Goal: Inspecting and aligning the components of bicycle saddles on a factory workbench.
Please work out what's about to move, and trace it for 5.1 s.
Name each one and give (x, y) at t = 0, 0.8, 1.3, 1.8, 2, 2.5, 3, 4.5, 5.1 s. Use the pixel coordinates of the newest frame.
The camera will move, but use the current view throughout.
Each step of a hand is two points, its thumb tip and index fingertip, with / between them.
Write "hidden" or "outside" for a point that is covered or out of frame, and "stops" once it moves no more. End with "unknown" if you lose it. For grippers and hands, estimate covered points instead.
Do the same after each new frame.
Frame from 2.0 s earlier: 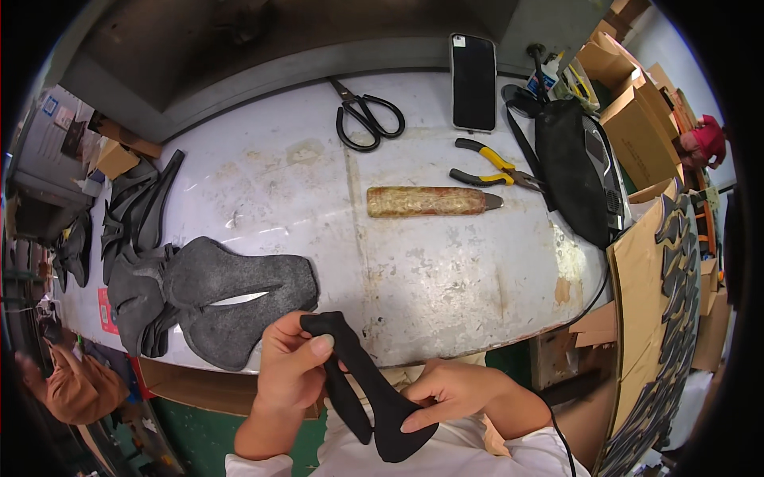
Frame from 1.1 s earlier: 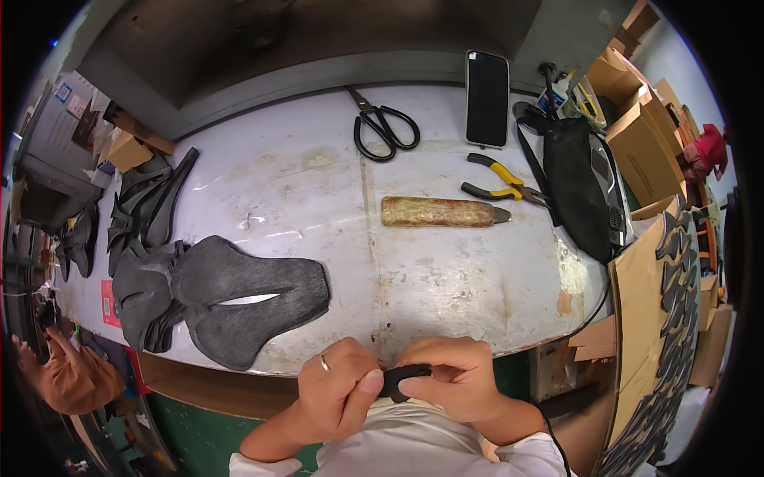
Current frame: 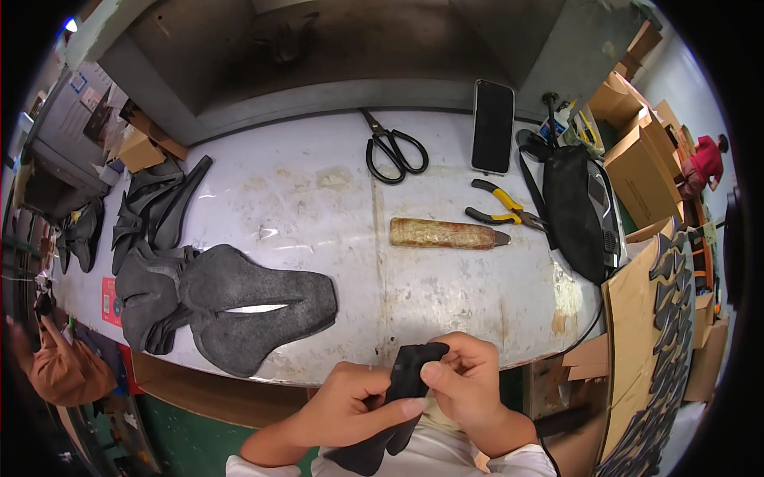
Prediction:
black saddle with wrapped cover: (394, 408) (372, 373) (392, 345) (331, 377) (347, 369) (336, 411) (340, 416) (371, 386) (418, 376)
left hand: (409, 401)/(394, 407) (353, 334)/(347, 334) (425, 418)/(417, 418) (392, 385)/(388, 358) (378, 377)/(372, 350) (380, 425)/(371, 402) (388, 421)/(390, 397) (368, 346)/(381, 340) (357, 372)/(358, 369)
right hand: (428, 366)/(425, 348) (412, 392)/(387, 358) (421, 367)/(410, 331) (427, 362)/(458, 298) (417, 381)/(429, 328) (409, 385)/(424, 389) (407, 366)/(404, 394) (426, 362)/(422, 376) (471, 363)/(472, 360)

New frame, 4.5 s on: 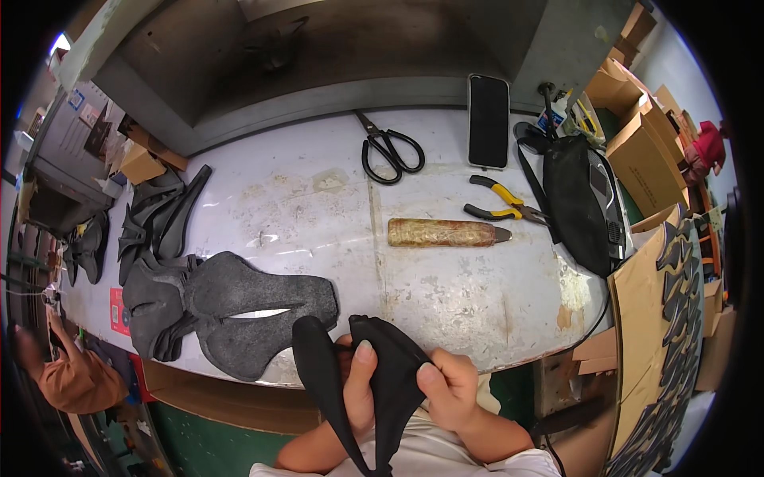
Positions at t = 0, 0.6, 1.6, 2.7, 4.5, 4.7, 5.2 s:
black saddle with wrapped cover: (372, 388) (419, 377) (431, 386) (419, 415) (429, 368) (436, 366) (461, 373)
left hand: (369, 348)/(382, 341) (358, 374)/(359, 371) (406, 375)/(405, 384) (403, 389)/(396, 405) (423, 376)/(410, 368) (444, 402)/(424, 365) (375, 351)/(400, 356)
right hand: (427, 363)/(424, 377) (473, 363)/(474, 359) (418, 404)/(435, 361) (423, 417)/(425, 353) (455, 347)/(479, 288) (463, 337)/(474, 285) (576, 313)/(529, 326)

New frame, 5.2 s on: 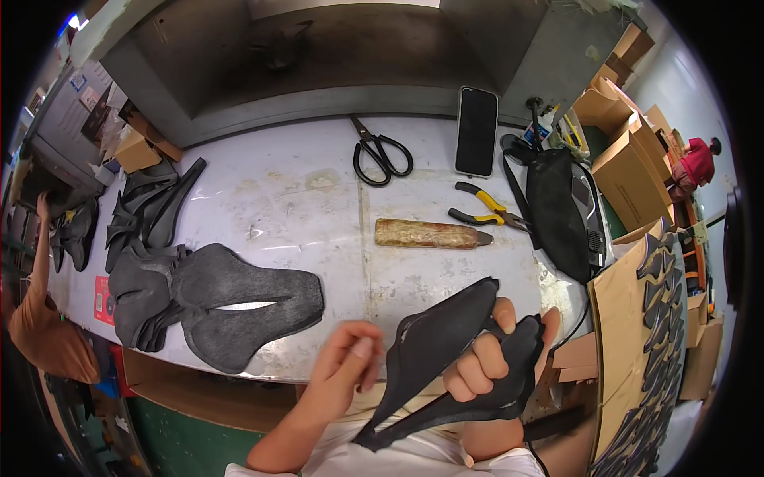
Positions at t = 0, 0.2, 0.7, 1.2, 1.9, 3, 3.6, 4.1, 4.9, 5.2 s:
black saddle with wrapped cover: (444, 364) (425, 365) (329, 286) hidden hidden hidden hidden hidden hidden hidden
black slotted saddle base: hidden hidden hidden hidden (613, 468) (432, 346) (396, 336) stops
black leather saddle cover: (242, 301) (242, 301) (242, 301) (242, 301) (242, 301) (242, 301) (242, 301) (242, 301) (226, 290) (225, 289)
left hand: (360, 344)/(384, 351) (373, 367)/(400, 408) (317, 365)/(350, 366) (350, 377)/(363, 390) (396, 360)/(390, 369) (349, 314)/(363, 313) (339, 324)/(329, 318) (303, 320)/(299, 310) (290, 310)/(283, 312) (282, 306)/(277, 305)
right hand: (555, 310)/(510, 318) (541, 309)/(486, 303) (382, 407)/(375, 367) (392, 422)/(392, 411) (612, 454)/(611, 461) (537, 365)/(539, 350) (606, 347)/(594, 311) (528, 372)/(519, 336) (318, 355)/(314, 326) (312, 357)/(310, 320)

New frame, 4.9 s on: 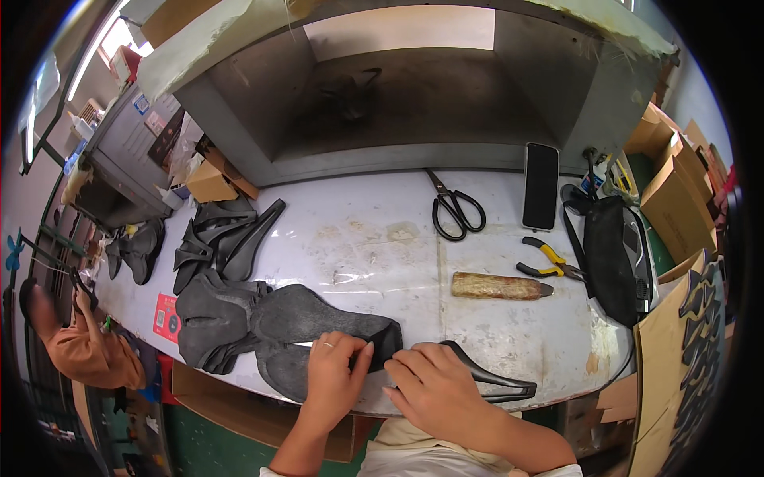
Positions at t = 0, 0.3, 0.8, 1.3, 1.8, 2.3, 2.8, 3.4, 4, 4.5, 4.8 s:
black slotted saddle base: (480, 376) (480, 376) (480, 376) (480, 376) (480, 376) (480, 376) (477, 379) (474, 382) (507, 417) (514, 407) (510, 429)
black leather saddle cover: (313, 330) (311, 329) (207, 409) (338, 445) (499, 464) (480, 411) (460, 388) (459, 378) (502, 438) (473, 393) (479, 447)
left hand: (370, 351)/(364, 353) (362, 347)/(358, 346) (151, 426)/(145, 408) (338, 455)/(332, 452) (430, 475)/(456, 431) (436, 439)/(438, 403) (425, 425)/(418, 368) (423, 411)/(385, 366) (426, 453)/(426, 437) (468, 449)/(473, 445) (416, 404)/(412, 398)
right hand: (395, 392)/(396, 367) (386, 393)/(390, 361) (386, 396)/(388, 362) (384, 449)/(384, 424) outside/(560, 461) (552, 422)/(557, 416) (529, 398)/(537, 403) (531, 396)/(535, 390) (576, 389)/(509, 379) (531, 427)/(552, 394) (561, 420)/(558, 412)

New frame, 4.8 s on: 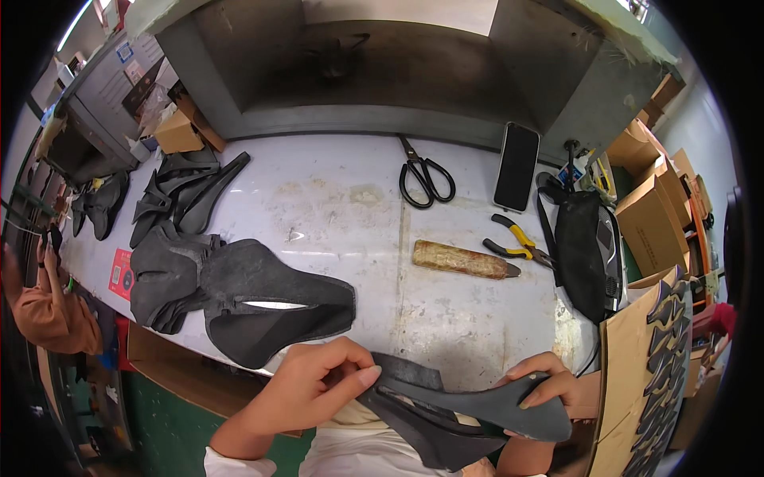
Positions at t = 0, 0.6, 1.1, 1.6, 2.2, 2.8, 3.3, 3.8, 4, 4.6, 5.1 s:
black slotted saddle base: (472, 411) (517, 415) (532, 387) (521, 396) (514, 403) (508, 389) (510, 385) (488, 386) (459, 385) (460, 383) (447, 408)
black leather saddle cover: (436, 429) (476, 445) (497, 450) (495, 451) (518, 424) (513, 410) (516, 407) (500, 400) (479, 405) (477, 402) (459, 443)
left hand: (366, 377)/(362, 369) (405, 408)/(412, 405) (422, 413)/(428, 410) (416, 422)/(423, 417) (425, 433)/(429, 426) (416, 422)/(437, 397) (415, 433)/(438, 411) (427, 407)/(437, 355) (438, 379)/(422, 323) (438, 383)/(417, 329) (421, 414)/(432, 361)
right hand: (526, 408)/(523, 398) (465, 428)/(481, 410) (447, 432)/(453, 419) (439, 434)/(452, 420) (442, 441)/(455, 428) (467, 414)/(470, 403) (465, 409)/(456, 399) (466, 410)/(444, 411) (454, 417)/(438, 414) (440, 403)/(437, 395) (463, 414)/(475, 405)

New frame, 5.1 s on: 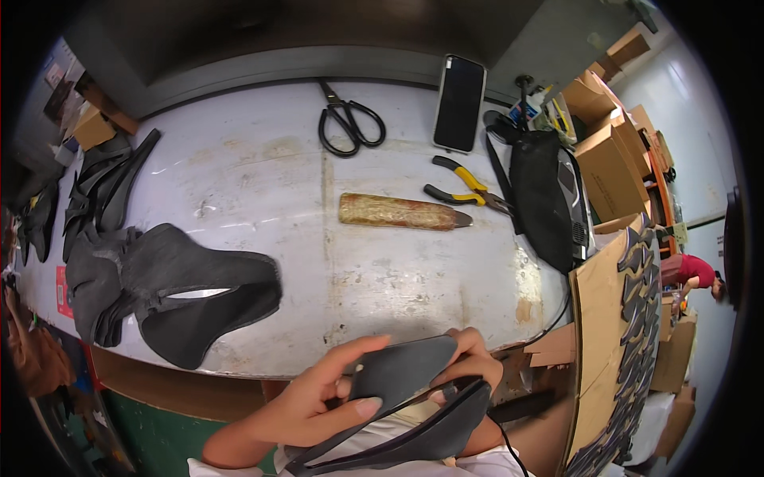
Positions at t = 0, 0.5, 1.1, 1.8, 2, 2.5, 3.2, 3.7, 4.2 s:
black slotted saddle base: (400, 399) (403, 406) (400, 437) (412, 431) (428, 410) (399, 350) (404, 375) (395, 414) (392, 432)
black leather saddle cover: (424, 432) (431, 437) (399, 458) (420, 425) (434, 396) (416, 361) (420, 376) (416, 392) (437, 416)
left hand: (373, 404)/(376, 339) (372, 414)/(379, 342) (387, 428)/(416, 390) (398, 436)/(410, 404) (397, 428)/(410, 379) (385, 405)/(316, 302) (319, 409)/(314, 368) (371, 428)/(384, 349) (377, 448)/(410, 411)
right hand: (423, 396)/(436, 384) (436, 403)/(439, 393) (408, 429)/(416, 420) (409, 449)/(431, 382) (408, 437)/(470, 335) (447, 392)/(430, 380) (458, 334)/(419, 350) (394, 406)/(385, 396) (463, 404)/(440, 421)

